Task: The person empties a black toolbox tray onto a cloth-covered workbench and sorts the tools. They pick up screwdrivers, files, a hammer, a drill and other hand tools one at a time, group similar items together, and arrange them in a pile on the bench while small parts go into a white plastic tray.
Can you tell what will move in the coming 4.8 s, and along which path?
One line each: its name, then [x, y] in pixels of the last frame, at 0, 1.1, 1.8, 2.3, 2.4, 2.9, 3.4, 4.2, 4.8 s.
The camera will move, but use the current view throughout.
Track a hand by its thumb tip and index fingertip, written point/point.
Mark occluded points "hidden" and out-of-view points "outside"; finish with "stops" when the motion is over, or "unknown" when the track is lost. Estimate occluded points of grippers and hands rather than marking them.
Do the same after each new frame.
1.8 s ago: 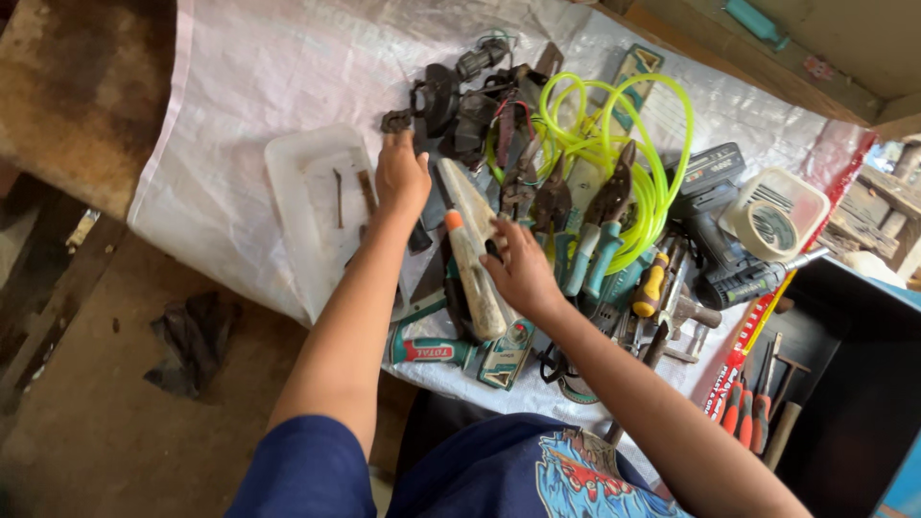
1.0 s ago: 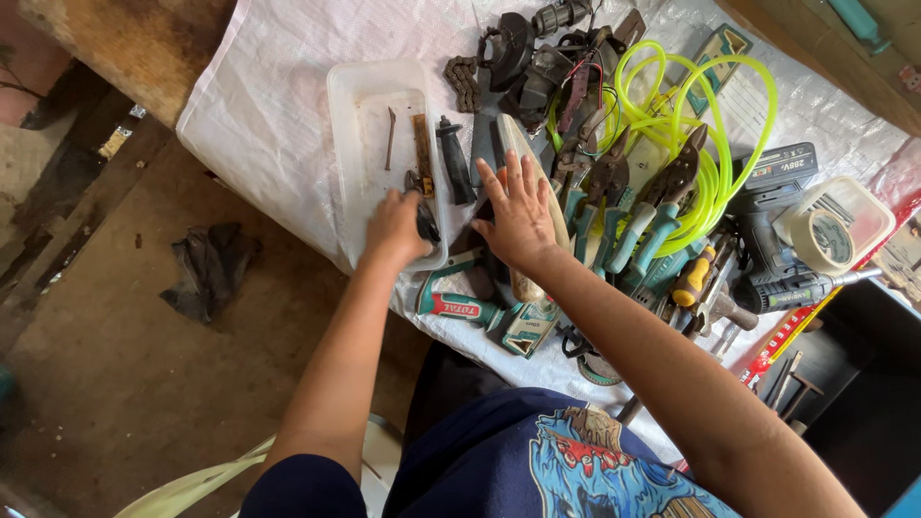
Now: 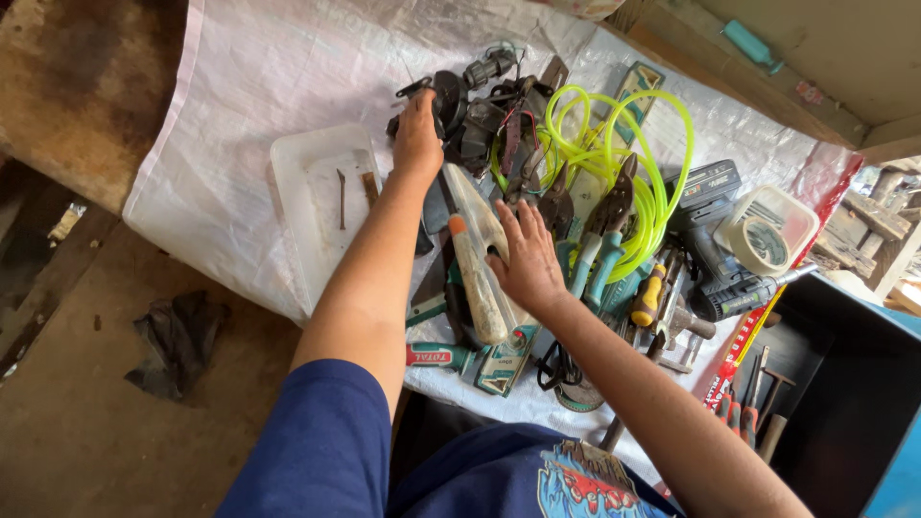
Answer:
white plastic tray: [325, 209] [325, 209] [325, 209] [325, 209] [325, 209] [325, 209] [325, 209] [325, 209] [341, 225]
small metal nippers: hidden [380, 233] [349, 189] [417, 196] [425, 190] [431, 195] [441, 197] [429, 210] [431, 209]
left hand: [437, 140]/[432, 95] [385, 243]/[368, 222] [362, 225]/[357, 230] [407, 215]/[399, 224] [415, 215]/[407, 222] [425, 205]/[419, 210] [432, 217]/[431, 218] [350, 279]/[354, 272] [355, 292]/[360, 292]
right hand: [490, 260]/[502, 201] [437, 238]/[440, 177] [456, 243]/[466, 181] [446, 226]/[455, 168] [441, 229]/[444, 190] [431, 239]/[419, 223] [441, 235]/[439, 208] [441, 253]/[431, 210] [402, 304]/[421, 284]

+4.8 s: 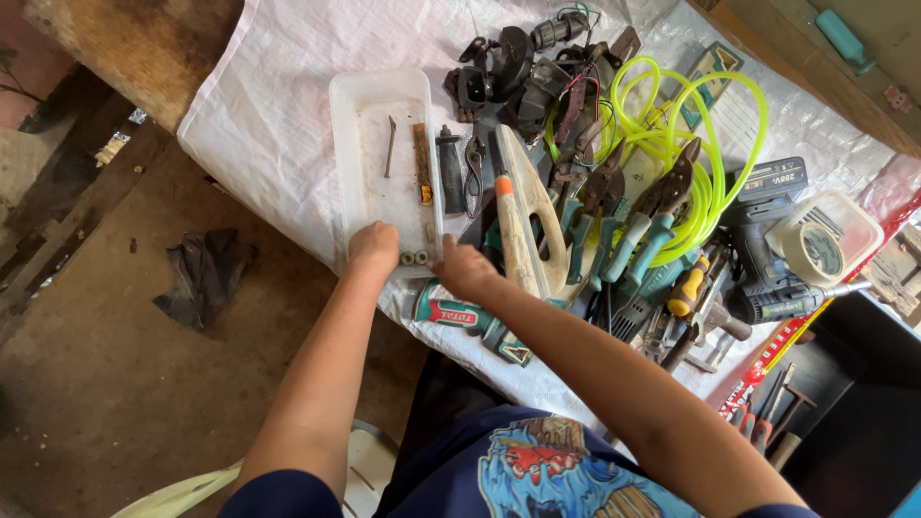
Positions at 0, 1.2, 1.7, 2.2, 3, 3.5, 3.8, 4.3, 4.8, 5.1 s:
white plastic tray: [386, 170] [331, 168] [330, 168] [333, 167] [335, 164] [333, 166] stops
metal nut: [420, 258] [422, 223] [420, 225] [419, 226] [420, 230] [403, 221] [391, 187] [427, 175] stops
metal nut: [406, 258] [408, 219] hidden hidden [411, 228] [397, 223] [380, 191] [396, 189] [407, 187] [407, 187]
left hand: [384, 244]/[388, 244] [412, 236]/[420, 216] [426, 228]/[406, 215] [419, 234]/[411, 217] [413, 238]/[418, 214] [398, 227]/[408, 210] [394, 199]/[392, 177] [421, 159]/[424, 169] [392, 160]/[397, 142] [392, 248]/[380, 230]
right hand: [431, 260]/[452, 243] [432, 227]/[435, 215] [437, 233]/[431, 216] [438, 234]/[430, 220] [429, 230]/[433, 218] [428, 229]/[432, 217] [449, 198]/[446, 162] [474, 200]/[478, 158] [469, 202]/[468, 154] [449, 208]/[436, 166]

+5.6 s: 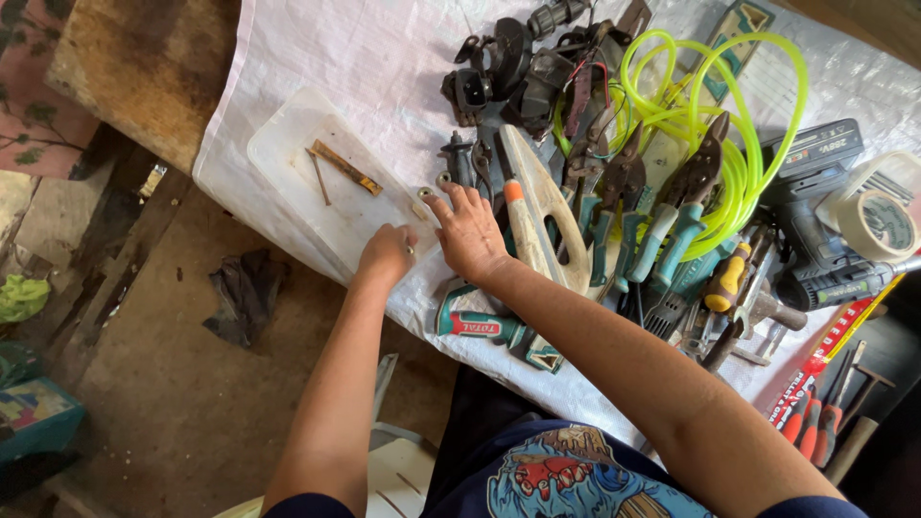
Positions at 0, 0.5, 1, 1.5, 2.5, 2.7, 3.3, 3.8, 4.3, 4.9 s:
metal nut: [410, 248] [397, 243] [433, 152] [428, 156] [420, 162] stops
metal nut: [410, 231] [419, 196] [429, 160] [423, 165] [414, 175] stops
rusty yellow metal bar: [347, 168] [347, 168] [347, 168] [347, 168] [320, 152] [323, 147] [396, 77] [411, 97] [408, 147] [408, 147]
left hand: [409, 256]/[410, 242] [402, 251]/[405, 238] [426, 159]/[433, 147] [431, 143]/[436, 128] [341, 169]/[313, 162] [339, 170]/[309, 165] [394, 107]/[375, 86] [403, 120]/[387, 95] [491, 161]/[456, 115] [678, 280]/[675, 221]
right hand: [444, 234]/[426, 196] [443, 230]/[431, 185] [462, 197]/[478, 141] [483, 161]/[495, 102] [437, 195]/[434, 139] [443, 198]/[436, 139] [459, 194]/[456, 134] [463, 192]/[463, 134] [510, 187]/[530, 130] [685, 280]/[750, 246]

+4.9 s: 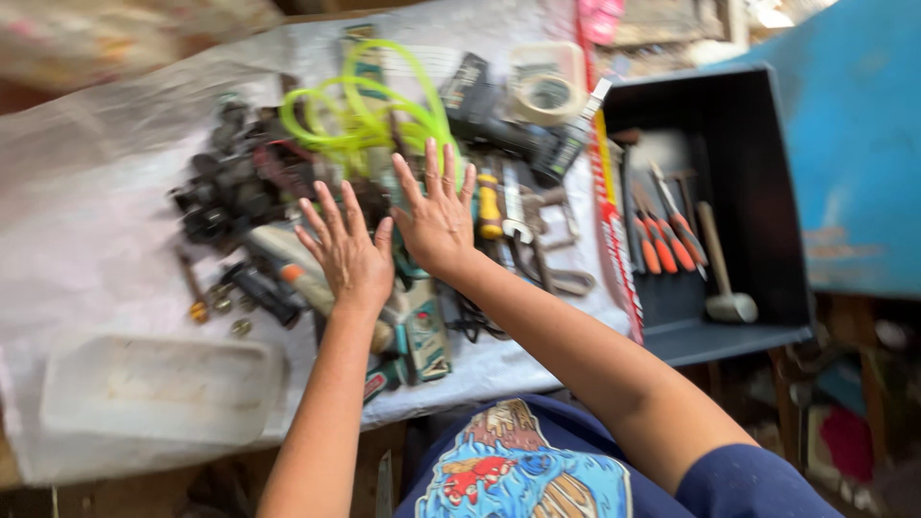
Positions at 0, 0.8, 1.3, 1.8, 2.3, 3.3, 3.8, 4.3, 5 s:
white mallet with wooden handle: [718, 266] [718, 266] [718, 266] [718, 266] [718, 266] [741, 227] [701, 219] [657, 230] [422, 205]
left hand: [389, 219]/[343, 183] [524, 225]/[494, 178] [626, 236]/[606, 181] [664, 243]/[661, 188] [708, 221]/[714, 176] [708, 229]/[730, 181] [667, 230]/[677, 202] [622, 273]/[606, 264] [434, 258]/[438, 272]
right hand: [394, 214]/[398, 157] [516, 207]/[545, 160] [592, 211]/[633, 174] [651, 228]/[702, 206] [703, 223]/[749, 206] [743, 249]/[751, 235] [712, 224]/[701, 210] [667, 242]/[658, 230] [494, 297]/[482, 272]

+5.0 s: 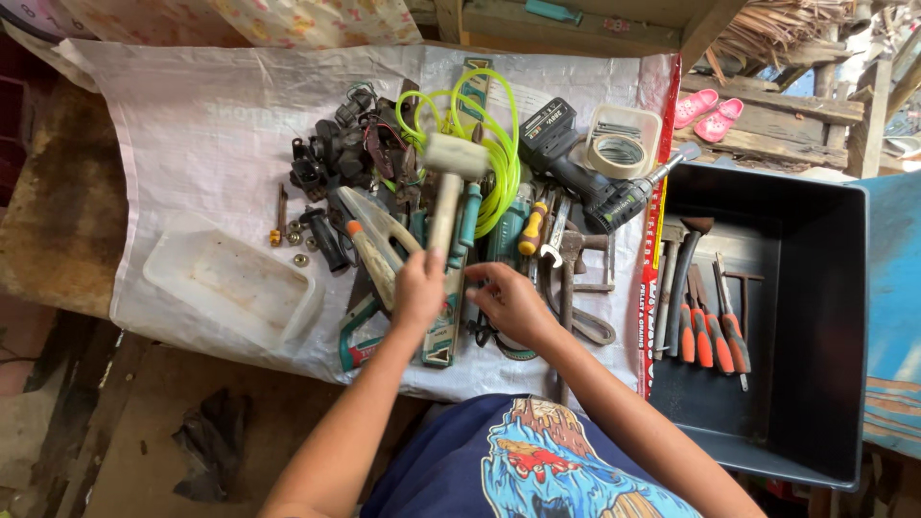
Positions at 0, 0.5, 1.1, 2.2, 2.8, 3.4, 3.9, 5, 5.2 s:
white mallet with wooden handle: [446, 206] [401, 218] [415, 229] stops
left hand: [437, 249]/[440, 266] [414, 240]/[424, 257] [436, 248]/[403, 215] [541, 254]/[527, 202] [616, 300]/[621, 243] [681, 337]/[701, 280] [710, 342]/[732, 290] [710, 341]/[709, 304] [709, 339]/[697, 316]
right hand: [471, 294]/[470, 271] [462, 295]/[462, 277] [456, 272]/[468, 228] [537, 262]/[573, 227] [618, 295]/[667, 277] [680, 339]/[735, 334] [722, 351]/[774, 349] [719, 349]/[743, 344] [710, 343]/[726, 345]

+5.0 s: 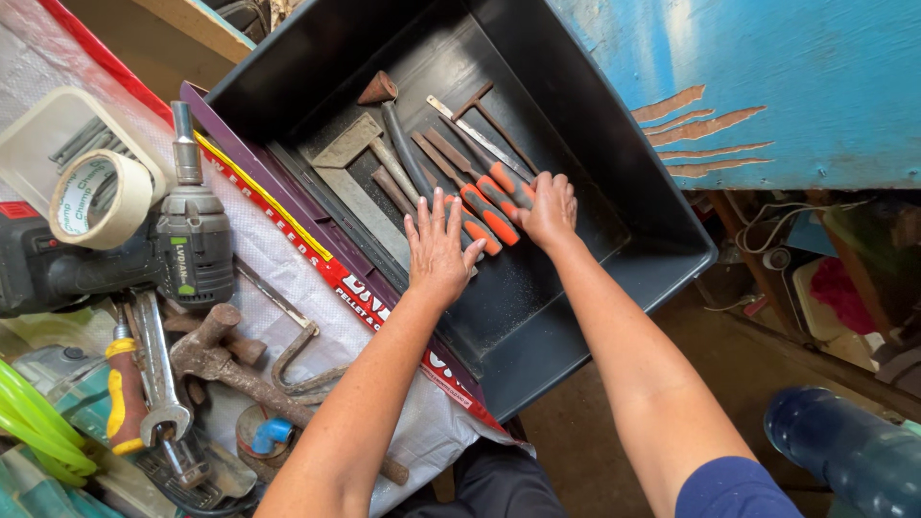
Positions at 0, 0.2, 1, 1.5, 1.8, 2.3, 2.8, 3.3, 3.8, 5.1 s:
large file with orange-grey handle: [502, 177] [496, 185] [503, 197] [510, 239] [436, 293] [206, 426] outside outside outside outside
slim file with orange-grey handle: [473, 227] [466, 227] [453, 233] [435, 254] [377, 319] [179, 440] outside [9, 472] [2, 494] outside
left hand: [484, 243]/[454, 199] [483, 238]/[461, 213] [468, 240]/[457, 239] [443, 274]/[435, 264] [384, 345]/[378, 328] [195, 464]/[192, 447] outside/[24, 513] [41, 466]/[50, 462] [53, 471]/[11, 469] [82, 492]/[2, 431]
right hand: [516, 218]/[536, 190] [506, 215]/[523, 201] [510, 218]/[523, 204] [516, 253]/[504, 261] [450, 316]/[442, 308] [239, 448]/[244, 420] outside/[80, 496] outside/[34, 491] outside [141, 450]/[91, 401]

